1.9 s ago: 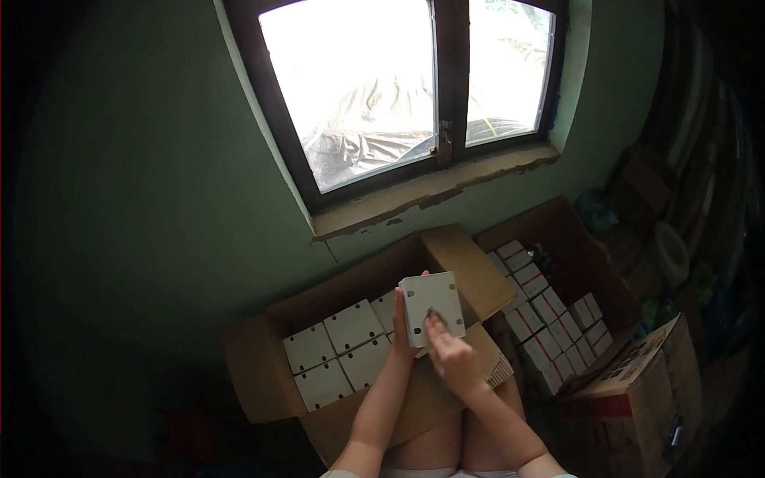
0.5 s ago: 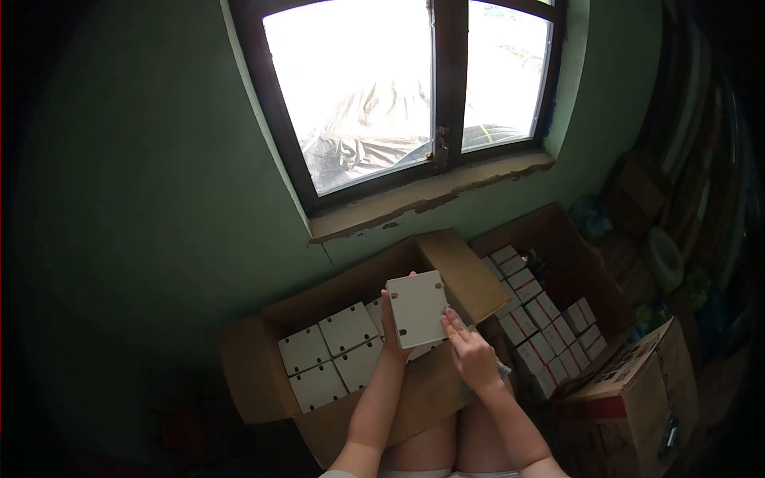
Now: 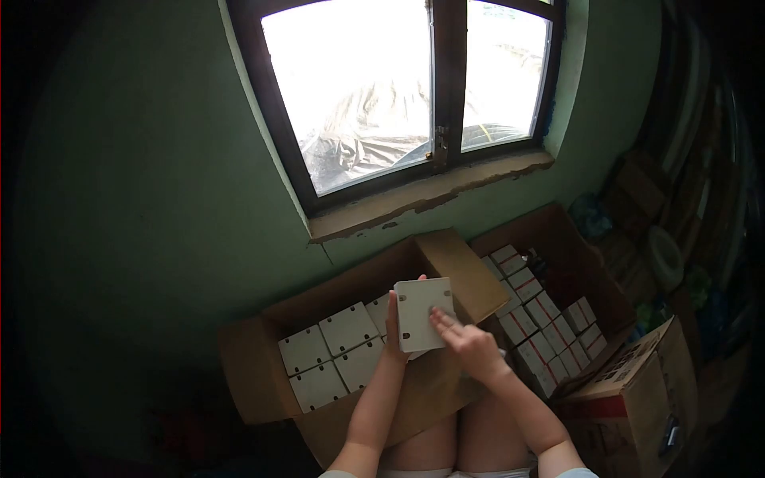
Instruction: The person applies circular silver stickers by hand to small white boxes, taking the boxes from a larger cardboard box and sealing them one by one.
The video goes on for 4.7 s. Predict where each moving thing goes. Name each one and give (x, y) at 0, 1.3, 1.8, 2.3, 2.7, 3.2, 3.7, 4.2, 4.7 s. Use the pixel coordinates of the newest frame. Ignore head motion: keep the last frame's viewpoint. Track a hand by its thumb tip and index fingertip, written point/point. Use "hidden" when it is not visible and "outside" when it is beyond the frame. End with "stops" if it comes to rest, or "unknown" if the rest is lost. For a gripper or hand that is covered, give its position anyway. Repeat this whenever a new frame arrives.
small grey-green cloth: (445, 319) (435, 314) (415, 326) (415, 325) (416, 317) (412, 321) (445, 296) (459, 298) (456, 312)
right hand: (455, 339)/(434, 318) (441, 341)/(429, 313) (433, 352)/(416, 326) (429, 351)/(410, 326) (429, 342)/(414, 315) (423, 347)/(408, 323) (447, 326)/(438, 295) (459, 326)/(453, 296) (455, 343)/(448, 312)

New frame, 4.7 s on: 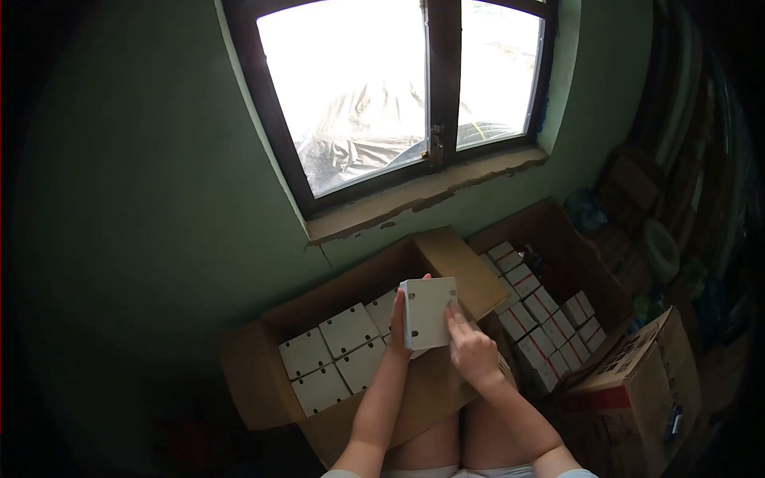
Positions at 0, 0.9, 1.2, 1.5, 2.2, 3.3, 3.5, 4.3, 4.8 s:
small grey-green cloth: (457, 310) (435, 331) (452, 320) (437, 339) (424, 321) (413, 324) (437, 299) (427, 286) (416, 294)
right hand: (457, 340)/(449, 310) (444, 358)/(433, 331) (449, 349)/(446, 319) (436, 364)/(429, 333) (424, 351)/(416, 322) (420, 345)/(414, 315) (435, 327)/(433, 298) (427, 315)/(426, 284) (422, 317)/(417, 285)

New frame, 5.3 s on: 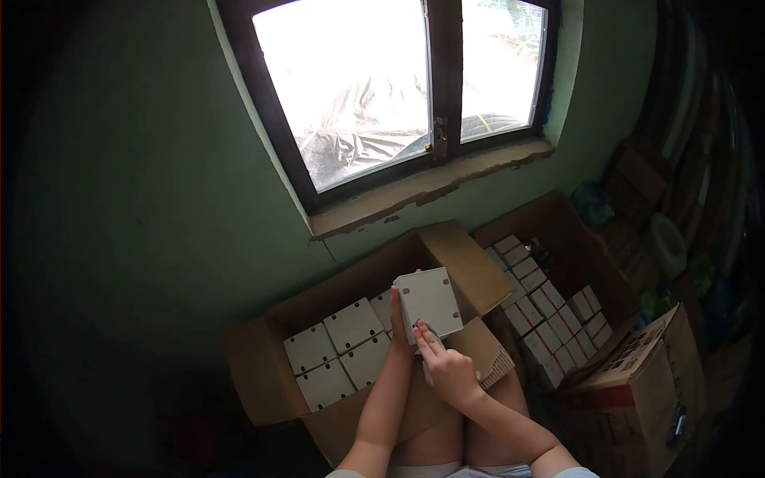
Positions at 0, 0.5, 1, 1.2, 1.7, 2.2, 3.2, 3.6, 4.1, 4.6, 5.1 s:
white plastic junction box: (429, 306) (413, 301) (412, 313) (395, 327) (434, 345) (439, 322) (342, 207) stops
small grey-green cloth: (424, 333) (446, 303) (454, 340) (457, 356) (465, 396) (476, 398) (487, 410) (493, 410) (505, 400) (522, 298) (483, 279)
white plastic junction box: (354, 325) (354, 325) (354, 325) (354, 325) (354, 325) (354, 325) (354, 325) (357, 325) (389, 302) (480, 272) (472, 265)
left hand: (393, 287)/(420, 274) (380, 292)/(418, 278) (370, 323)/(398, 298) (352, 345)/(377, 312) (434, 377)/(391, 344) (416, 362)/(422, 339) (341, 233)/(328, 221) (365, 320)/(344, 306) (391, 302)/(377, 284) (464, 298)/(469, 257) (470, 307)/(463, 279)
right hand: (429, 358)/(419, 329) (446, 340)/(441, 309) (443, 351)/(461, 313) (418, 373)/(441, 323) (465, 349)/(453, 347) (468, 348)/(459, 342) (501, 390)/(499, 391) (499, 399)/(503, 387) (514, 374)/(512, 359) (522, 294)/(528, 278) (482, 291)/(485, 273)

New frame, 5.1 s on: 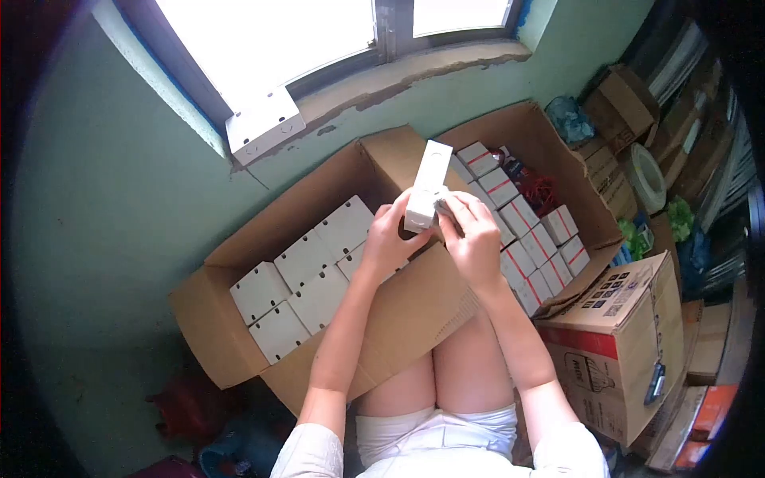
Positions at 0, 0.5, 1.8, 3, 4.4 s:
small grey-green cloth: (443, 202) (416, 217) (462, 190) (442, 217) (459, 201)
white plastic junction box: (428, 185) (410, 194) (440, 222) (442, 219) (444, 229)
left hand: (429, 234)/(418, 199) (421, 230)/(391, 194) (429, 241)/(423, 223) (433, 241)/(423, 229) (434, 242)/(422, 235)
right hand: (443, 217)/(446, 194) (420, 232)/(413, 207) (461, 211)/(457, 186) (446, 239)/(435, 217) (457, 227)/(448, 204)

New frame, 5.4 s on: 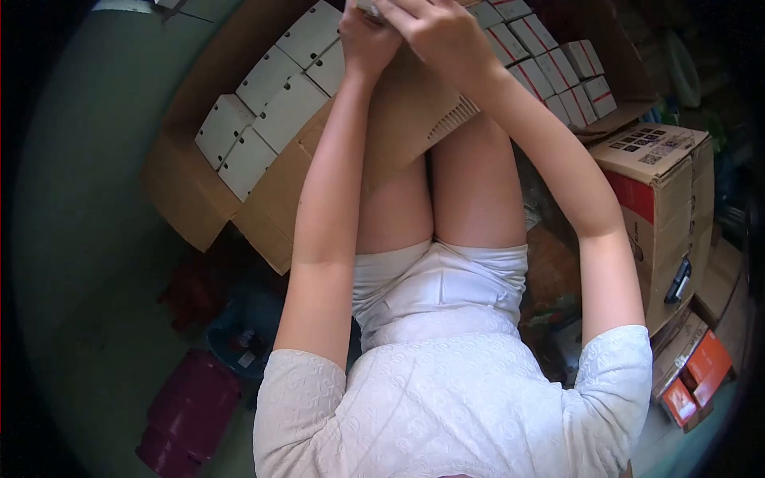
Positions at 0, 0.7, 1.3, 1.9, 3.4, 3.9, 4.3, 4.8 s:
small grey-green cloth: (371, 10) outside outside outside (382, 38) (419, 18) (429, 16) (481, 29)
white plastic junction box: (362, 5) outside outside outside (380, 20) (375, 40) (385, 40) (412, 31)
left hand: (405, 6)/outside (406, 16)/outside outside outside (314, 13)/(331, 53) (312, 35)/(333, 71) (317, 27)/(336, 68) (331, 20)/(357, 78)
right hand: (410, 7)/outside outside (415, 6)/outside outside (391, 96)/(365, 51) (430, 60)/(407, 8) (427, 72)/(406, 11) (490, 24)/outside

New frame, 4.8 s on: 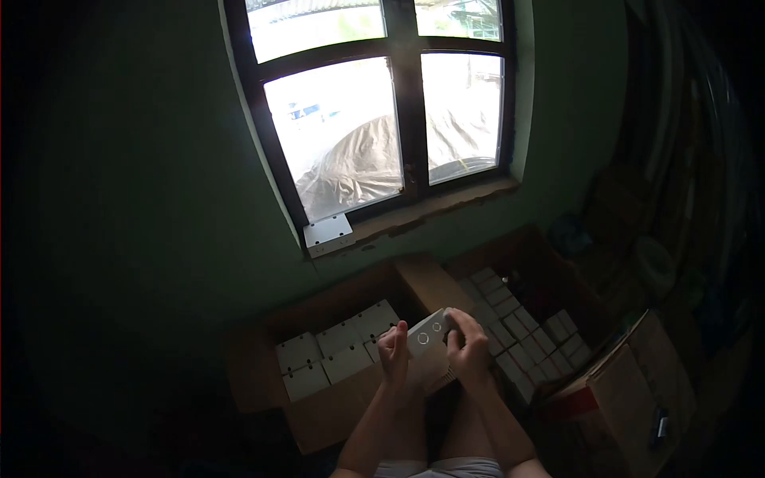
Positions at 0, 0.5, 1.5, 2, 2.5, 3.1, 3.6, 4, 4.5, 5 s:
small grey-green cloth: (452, 332) (440, 327) (406, 341) (422, 320) (427, 322) (416, 335) (421, 339) (430, 325) (462, 314) (432, 320)
white plastic junction box: (427, 333) (421, 326) (416, 333) (400, 334) (411, 330) (420, 329) (427, 333) (420, 335) (436, 340) (417, 329)
left hand: (398, 322)/(401, 351) (422, 342)/(429, 326) (375, 327)/(391, 349) (359, 330)/(374, 353) (370, 322)/(381, 349) (384, 323)/(391, 348) (396, 323)/(399, 349) (381, 326)/(391, 354) (421, 346)/(425, 330) (388, 318)/(397, 340)
right hand: (456, 329)/(453, 309) (438, 332)/(432, 311) (411, 366)/(398, 342) (419, 343)/(413, 317) (426, 343)/(420, 319) (421, 356)/(413, 332) (423, 360)/(414, 337) (432, 347)/(427, 324) (462, 321)/(459, 300) (434, 340)/(428, 316)

